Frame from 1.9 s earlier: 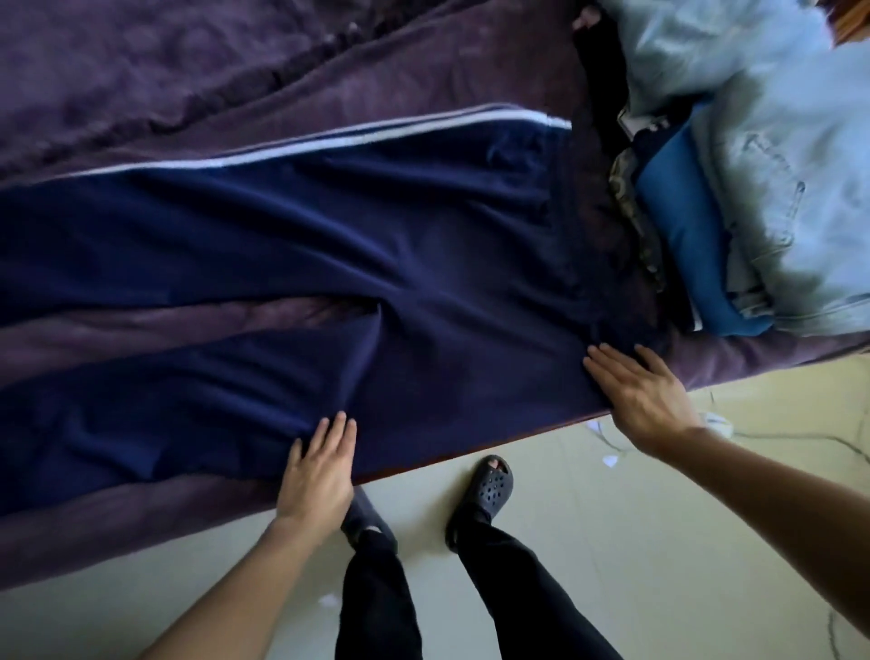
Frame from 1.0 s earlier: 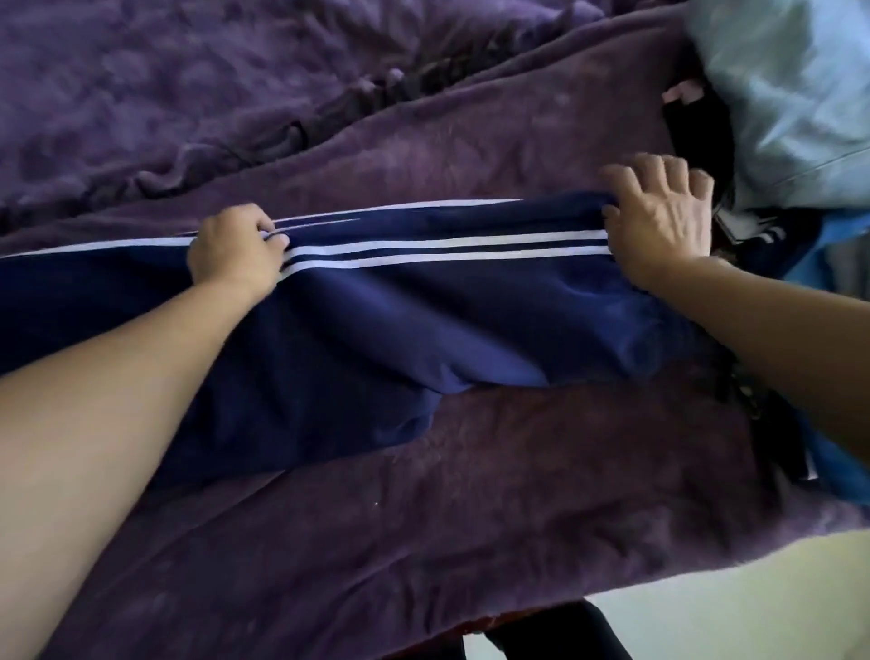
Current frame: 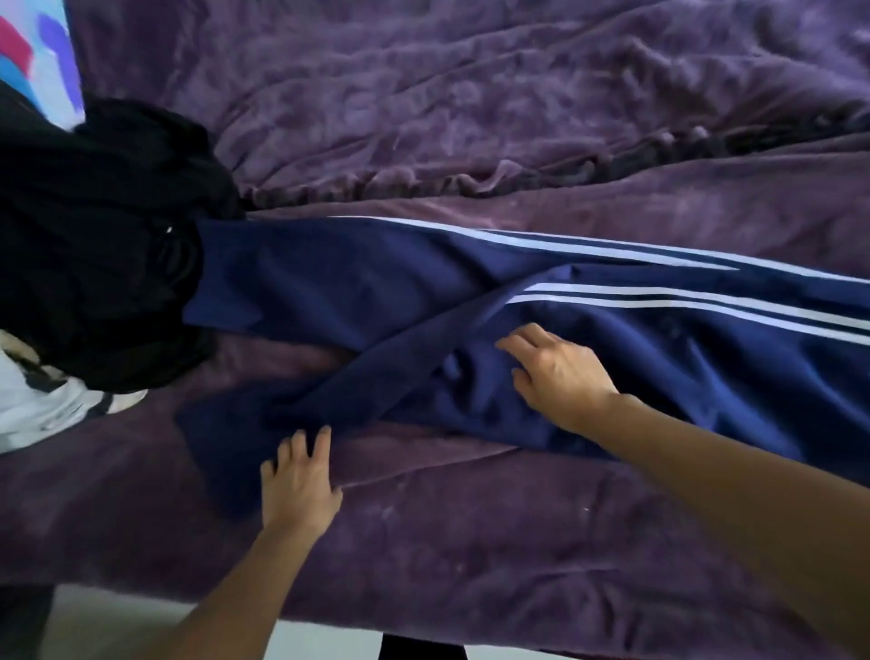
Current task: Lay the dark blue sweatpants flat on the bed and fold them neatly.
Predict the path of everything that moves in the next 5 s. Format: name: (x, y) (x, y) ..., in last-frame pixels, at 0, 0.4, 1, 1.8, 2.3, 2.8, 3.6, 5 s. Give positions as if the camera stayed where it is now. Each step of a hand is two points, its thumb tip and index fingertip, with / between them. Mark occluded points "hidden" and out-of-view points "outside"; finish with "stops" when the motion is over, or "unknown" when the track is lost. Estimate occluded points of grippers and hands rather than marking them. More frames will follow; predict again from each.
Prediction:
dark blue sweatpants with white stripes: (517, 306) (406, 300) (443, 308) (516, 299) (594, 352) (618, 347) (538, 314) (417, 301)
left hand: (345, 480)/(322, 422) (213, 423)/(209, 421) (227, 265)/(209, 262) (438, 242)/(433, 239) (530, 379)/(522, 331) (529, 378)/(522, 330) (504, 378)/(510, 339) (341, 307)/(339, 277)
right hand: (517, 365)/(498, 336) (428, 302)/(432, 296) (357, 280)/(360, 247) (538, 338)/(560, 312) (750, 350)/(760, 324) outside (531, 352)/(552, 331) (429, 318)/(440, 282)

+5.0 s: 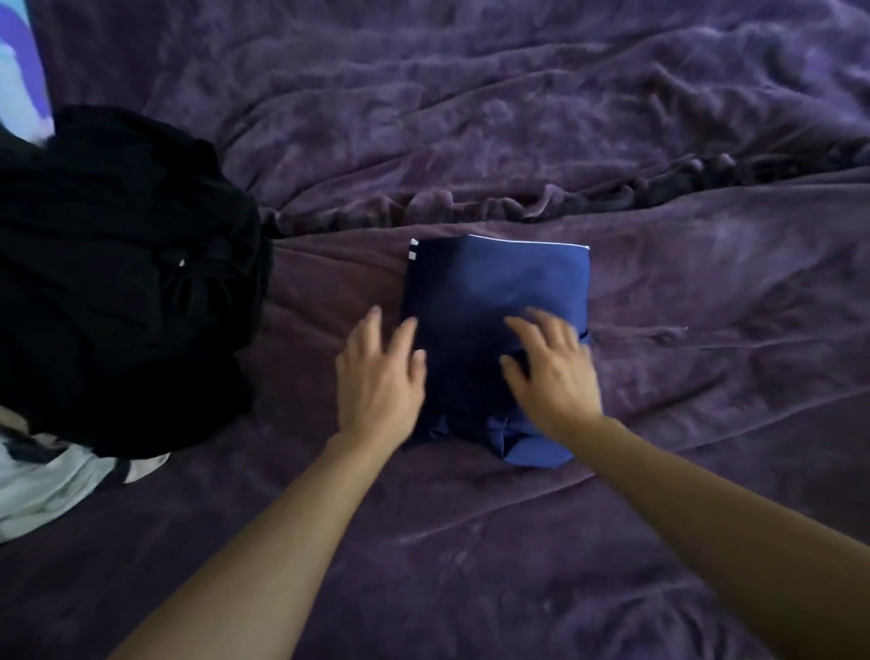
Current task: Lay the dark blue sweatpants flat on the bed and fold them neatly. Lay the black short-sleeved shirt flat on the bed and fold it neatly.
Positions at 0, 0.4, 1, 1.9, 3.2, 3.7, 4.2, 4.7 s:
dark blue sweatpants with white stripes: (489, 340) (486, 343) (505, 365) outside outside outside outside hidden
left hand: (416, 352)/(408, 319) (451, 313)/(434, 268) (460, 336)/(457, 296) outside outside outside outside unknown
right hand: (506, 358)/(512, 319) (508, 359)/(537, 317) (532, 363)/(566, 316) outside outside outside outside unknown

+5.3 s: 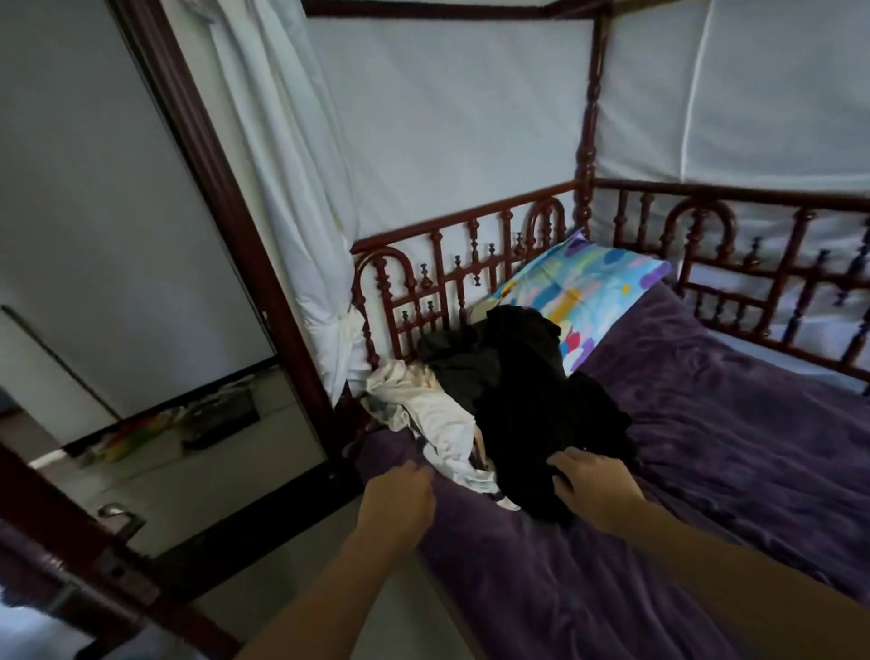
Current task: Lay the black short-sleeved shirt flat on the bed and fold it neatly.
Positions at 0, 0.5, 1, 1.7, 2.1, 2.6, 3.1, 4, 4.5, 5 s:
black short-sleeved shirt: (537, 408) (537, 408) (537, 408) (519, 393) (512, 353) (497, 321) (500, 316) (542, 310) (529, 298) (588, 405)
left hand: (432, 481)/(428, 477) (388, 401)/(387, 407) (422, 402)/(422, 407) (474, 379)/(479, 380) (497, 322)/(498, 322) (482, 189)/(482, 195) (486, 234)/(496, 228) (507, 217)/(500, 210) (499, 173)/(511, 174) (641, 240)/(657, 242)
right hand: (550, 470)/(544, 453) (492, 421)/(495, 413) (528, 447)/(537, 440) (552, 377)/(540, 370) (549, 292)/(535, 280) (503, 285)/(520, 274) (510, 224)/(505, 224) (645, 243)/(625, 249) (582, 275)/(598, 277) (639, 424)/(661, 426)

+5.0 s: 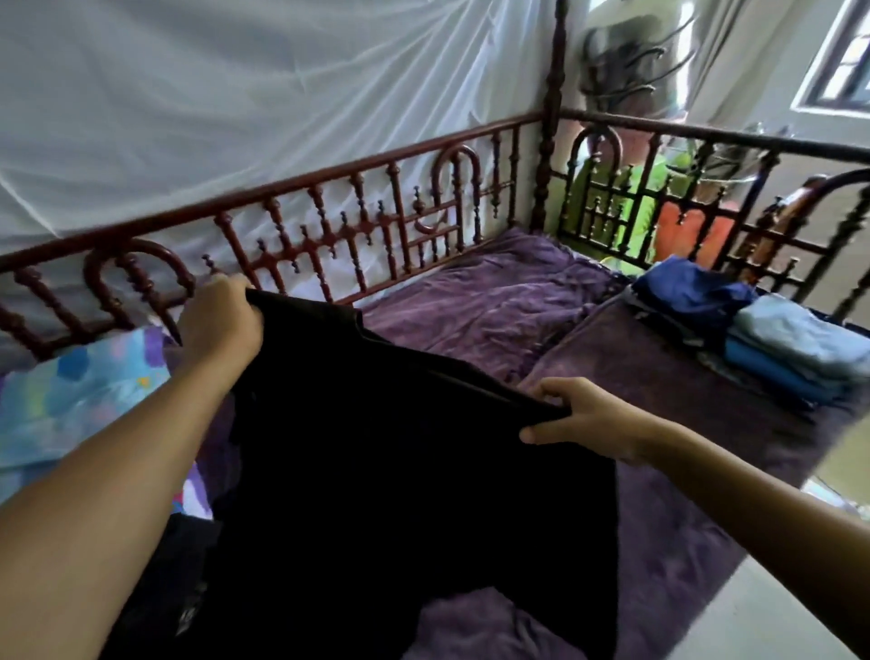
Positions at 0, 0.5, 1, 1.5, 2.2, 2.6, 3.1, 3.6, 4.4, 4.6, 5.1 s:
black short-sleeved shirt: (394, 497) (581, 410) (621, 399) (592, 426) (546, 435) (556, 430) (576, 427) (577, 434) (577, 445) (578, 447) (586, 446)
left hand: (235, 302)/(249, 292) (515, 316)/(514, 313) (594, 321)/(583, 313) (481, 432)/(471, 434) (426, 423)/(428, 426) (515, 526)/(500, 530) (517, 531)/(519, 530) (519, 530)/(525, 543) (608, 545)/(601, 533) (603, 546)/(586, 516) (610, 554)/(596, 528)
right hand: (520, 442)/(527, 423) (674, 401)/(679, 400) (715, 402)/(717, 396) (595, 390)/(590, 387) (523, 374)/(521, 370) (584, 510)/(573, 497) (588, 494)/(585, 493) (596, 485)/(596, 487) (705, 508)/(688, 487) (704, 483)/(703, 484) (746, 527)/(714, 511)

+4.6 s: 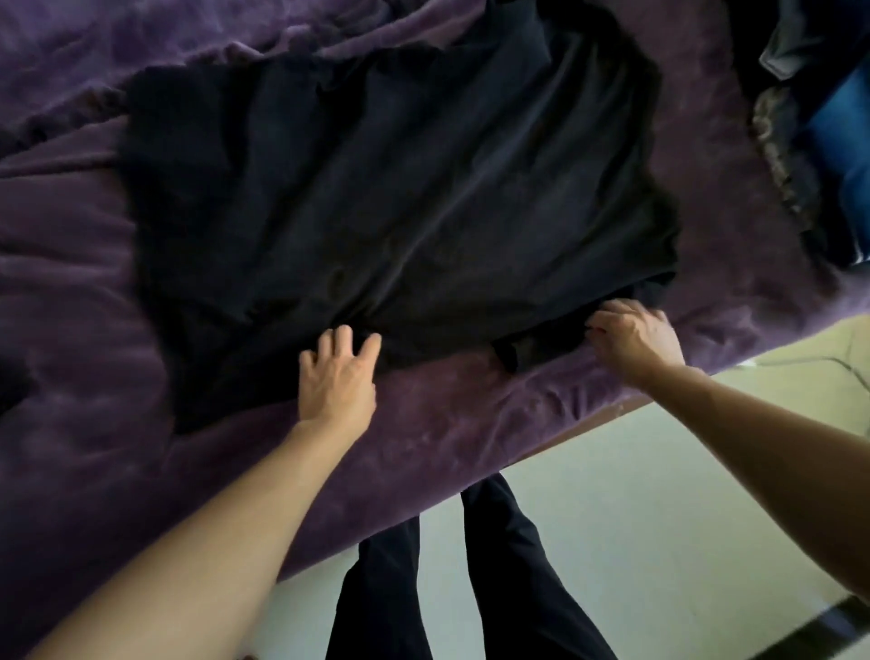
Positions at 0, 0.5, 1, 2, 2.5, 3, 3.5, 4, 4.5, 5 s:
black short-sleeved shirt: (408, 211) (432, 213) (436, 180) (407, 165) (403, 139) (356, 86) (330, 137) (332, 120) (313, 125) (302, 125)
left hand: (375, 377)/(374, 327) (383, 388)/(384, 347) (422, 335)/(414, 317) (254, 101)/(249, 79) (352, 185)/(342, 148) (304, 181)/(287, 166) (412, 196)/(409, 158) (409, 218)/(403, 182) (387, 185)/(406, 127) (333, 179)/(335, 153)
right hand: (591, 332)/(590, 331) (601, 409)/(575, 371) (679, 155)/(672, 189) (563, 37)/(605, 18) (601, 117)/(607, 118) (399, 59)/(407, 40) outside/(498, 24) outside (461, 133)/(462, 133) (418, 80)/(434, 80)

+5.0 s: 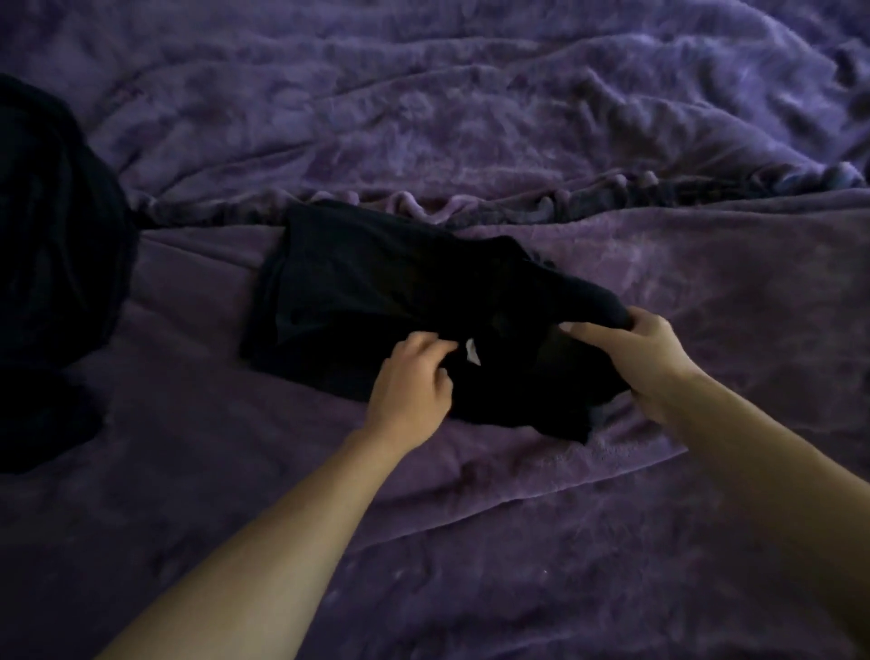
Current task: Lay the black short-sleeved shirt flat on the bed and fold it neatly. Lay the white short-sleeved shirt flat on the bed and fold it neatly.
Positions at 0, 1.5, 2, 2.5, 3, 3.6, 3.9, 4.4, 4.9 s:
black short-sleeved shirt: (435, 313) (398, 360) outside outside outside outside outside outside hidden
left hand: (441, 366)/(453, 338) (366, 277)/(351, 255) (697, 570)/(650, 515) outside outside outside outside outside unknown
right hand: (560, 326)/(574, 316) (434, 346)/(470, 306) outside outside outside outside outside outside unknown

